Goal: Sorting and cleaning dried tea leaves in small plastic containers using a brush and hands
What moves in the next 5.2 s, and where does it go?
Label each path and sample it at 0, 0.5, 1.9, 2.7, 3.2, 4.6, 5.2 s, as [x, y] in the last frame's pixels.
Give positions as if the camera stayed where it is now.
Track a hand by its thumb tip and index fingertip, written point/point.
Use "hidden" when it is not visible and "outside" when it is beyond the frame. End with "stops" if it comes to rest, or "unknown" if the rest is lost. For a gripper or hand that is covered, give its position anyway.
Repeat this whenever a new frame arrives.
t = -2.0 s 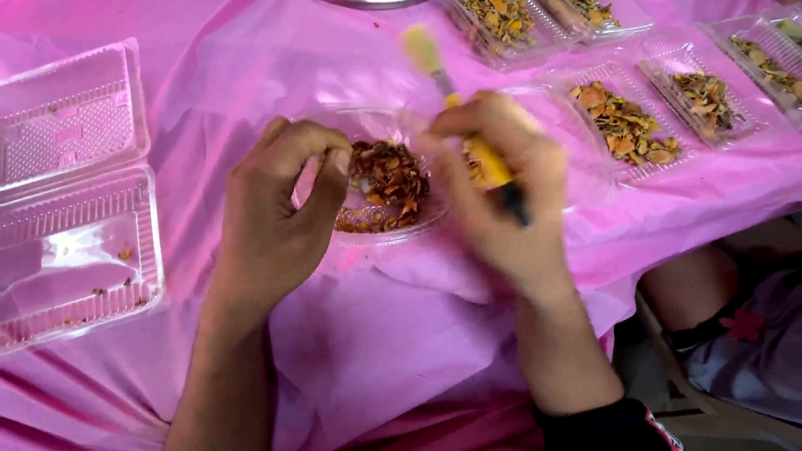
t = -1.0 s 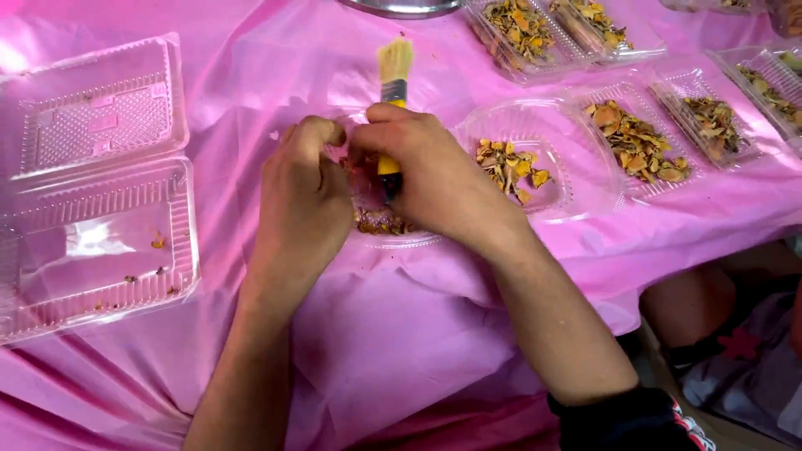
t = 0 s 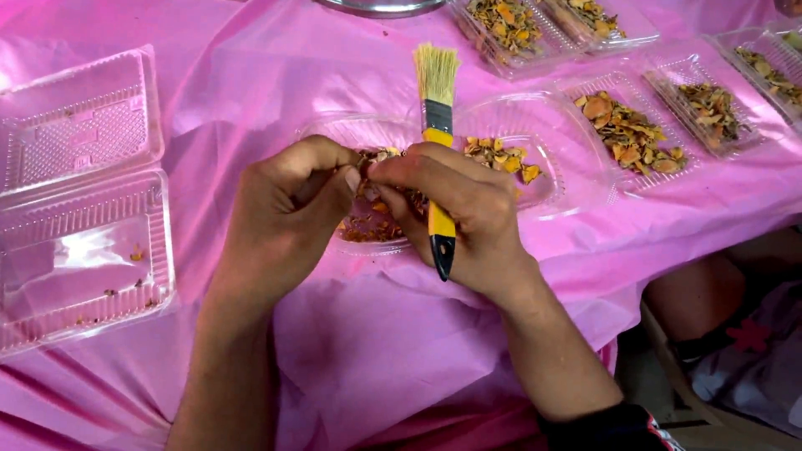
yellow-handled paintbrush: [439, 158] [489, 212] [420, 165] [502, 188] [437, 149] [405, 118] [391, 131]
rounded yellow dried leaf piece: [363, 167] [344, 165] [380, 184] [343, 161] [370, 176] hidden hidden
left hand: [353, 175]/[362, 195] [330, 180]/[309, 199] [366, 188]/[374, 200] [327, 161]/[325, 191] [357, 183]/[357, 198] [311, 174]/[329, 170] [319, 176]/[332, 173]
right hand: [377, 184]/[375, 177] [556, 250]/[480, 170] [387, 188]/[381, 181] [477, 188]/[458, 154] [413, 168]/[391, 153] [377, 183]/[368, 176] [378, 190]/[365, 182]

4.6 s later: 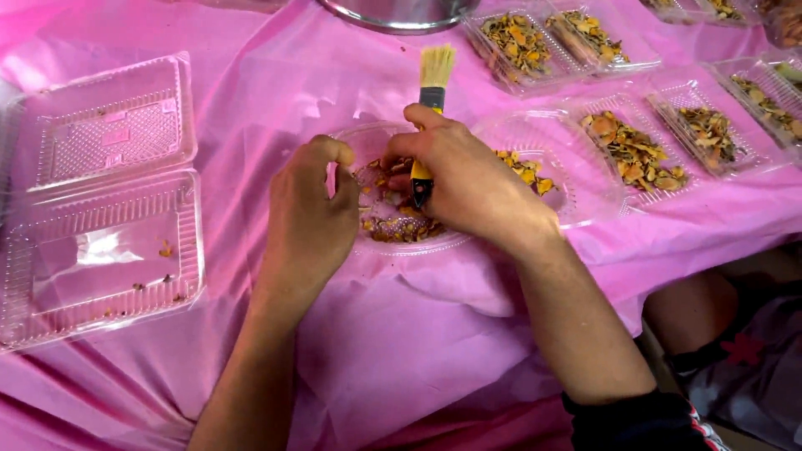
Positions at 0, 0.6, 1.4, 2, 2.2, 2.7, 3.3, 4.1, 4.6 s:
yellow-handled paintbrush: [427, 128] [414, 139] [475, 144] [471, 155] [470, 155] [491, 217] [505, 200] [459, 172] [487, 206]
small yellow dried leaf piece: hidden hidden [401, 167] [398, 177] [399, 184] hidden hidden [416, 179] [421, 176]
left hand: [336, 178]/[353, 174] [343, 179]/[356, 178] [381, 180]/[400, 185] [385, 179]/[403, 187] [381, 191]/[396, 192] [374, 166]/[373, 188] [374, 168]/[374, 183] [399, 188]/[407, 199] [367, 176]/[362, 193]
right hand: [397, 188]/[389, 181] [398, 195]/[387, 187] [419, 169]/[416, 169] [417, 176]/[415, 170] [429, 177]/[413, 172] [507, 194]/[460, 182] [522, 161]/[472, 163] [415, 180]/[418, 174] [480, 208]/[444, 182]

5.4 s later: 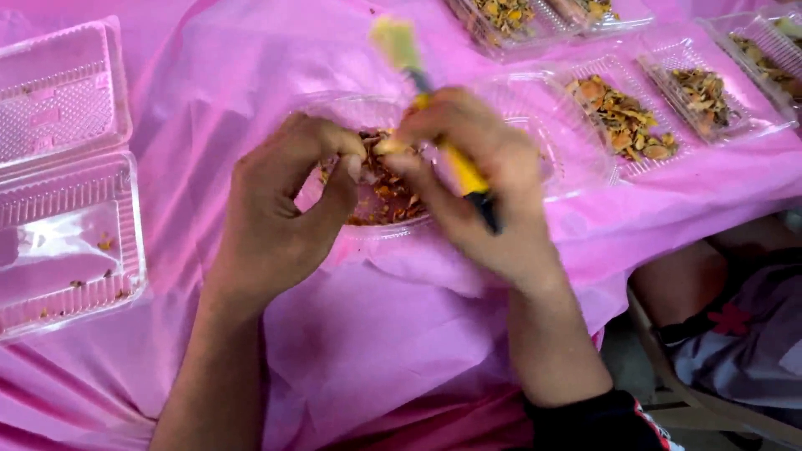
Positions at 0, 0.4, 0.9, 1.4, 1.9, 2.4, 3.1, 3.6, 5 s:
yellow-handled paintbrush: [442, 125] [514, 96] [411, 76] [428, 121] [450, 131] [454, 182] [412, 206] [471, 143] [520, 158]
long yellow dried leaf strip: hidden hidden hidden [354, 147] [369, 160] [328, 128] [334, 126] [338, 124] [359, 143]
left hand: [342, 162]/[355, 173] [295, 144]/[312, 127] [301, 155]/[317, 133] [346, 158]/[355, 167] [355, 162]/[372, 172] [311, 140]/[302, 168] [298, 137]/[298, 167] [304, 138]/[303, 165] [339, 157]/[332, 183]
right hand: [388, 154]/[399, 146] [475, 124]/[437, 99] [379, 145]/[362, 143] [365, 150]/[359, 147] [380, 160]/[381, 155] [459, 219]/[438, 143] [417, 190]/[415, 168] [450, 132]/[428, 118] [485, 148]/[477, 110]

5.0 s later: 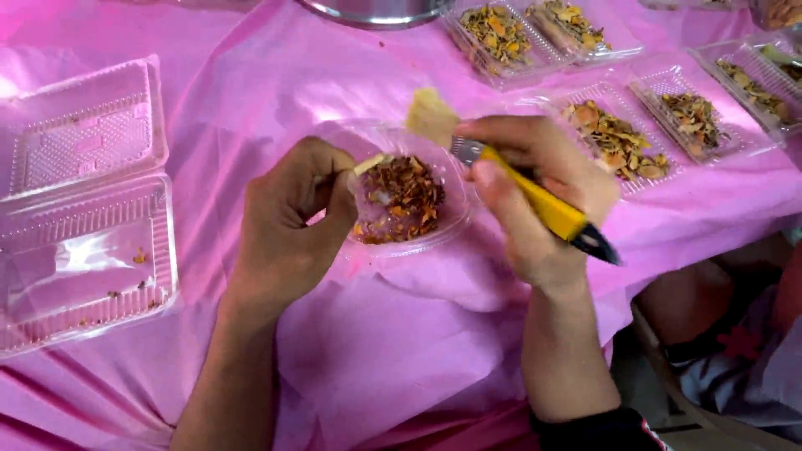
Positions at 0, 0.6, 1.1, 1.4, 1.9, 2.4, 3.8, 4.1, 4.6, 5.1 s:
yellow-handled paintbrush: [509, 175] [482, 184] [493, 138] [533, 134] [443, 155] [453, 148] [438, 158] [445, 152] [431, 173] [434, 213]
long yellow dried leaf strip: [367, 164] [358, 163] [428, 141] hidden hidden hidden hidden hidden hidden hidden
small pale dried leaf sliver: hidden hidden hidden hidden hidden hidden [391, 193] [379, 187] [380, 187] [329, 159]
left hand: [350, 177]/[343, 199] [343, 178]/[342, 192] [343, 184]/[350, 186] [332, 181]/[342, 166] [322, 187]/[340, 169] [326, 185]/[345, 167] [374, 193]/[379, 201] [369, 183]/[367, 205] [371, 192]/[374, 204] [335, 161]/[328, 188]
right hand: [477, 168]/[471, 135] [449, 178]/[430, 155] [445, 146]/[451, 153] [503, 133]/[479, 138] [409, 189]/[408, 189] [421, 176]/[414, 174] [398, 185]/[398, 187] [400, 173]/[393, 151] [384, 188]/[390, 188] [418, 210]/[395, 181]

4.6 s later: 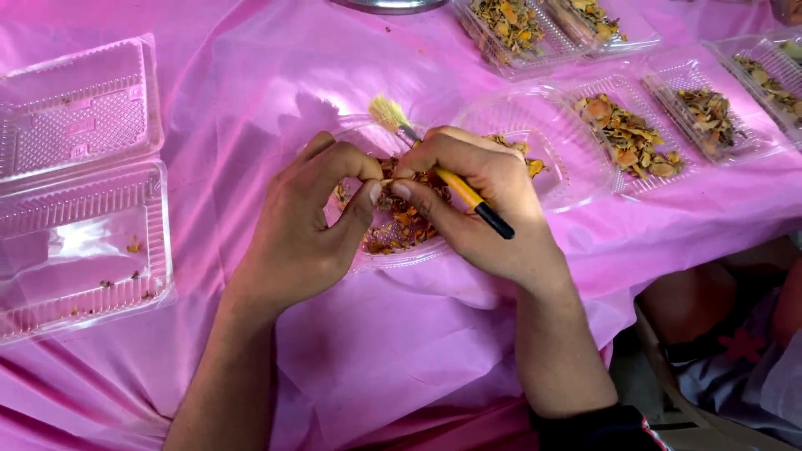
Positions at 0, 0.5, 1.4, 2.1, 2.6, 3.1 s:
yellow-handled paintbrush: [441, 168] [443, 211] [423, 229] [449, 228] [420, 168] [446, 224]
small pale dried leaf sliver: [386, 182] [334, 151] hidden hidden [362, 177] hidden
left hand: [377, 186]/[380, 199] [339, 152]/[331, 181] [334, 155]/[326, 183] [333, 156]/[330, 180] [361, 178]/[362, 200] [339, 154]/[327, 191]
right hand: [391, 182]/[398, 183] [427, 207]/[404, 176] [409, 219]/[389, 179] [426, 210]/[411, 174] [374, 192]/[370, 172] [417, 217]/[422, 163]

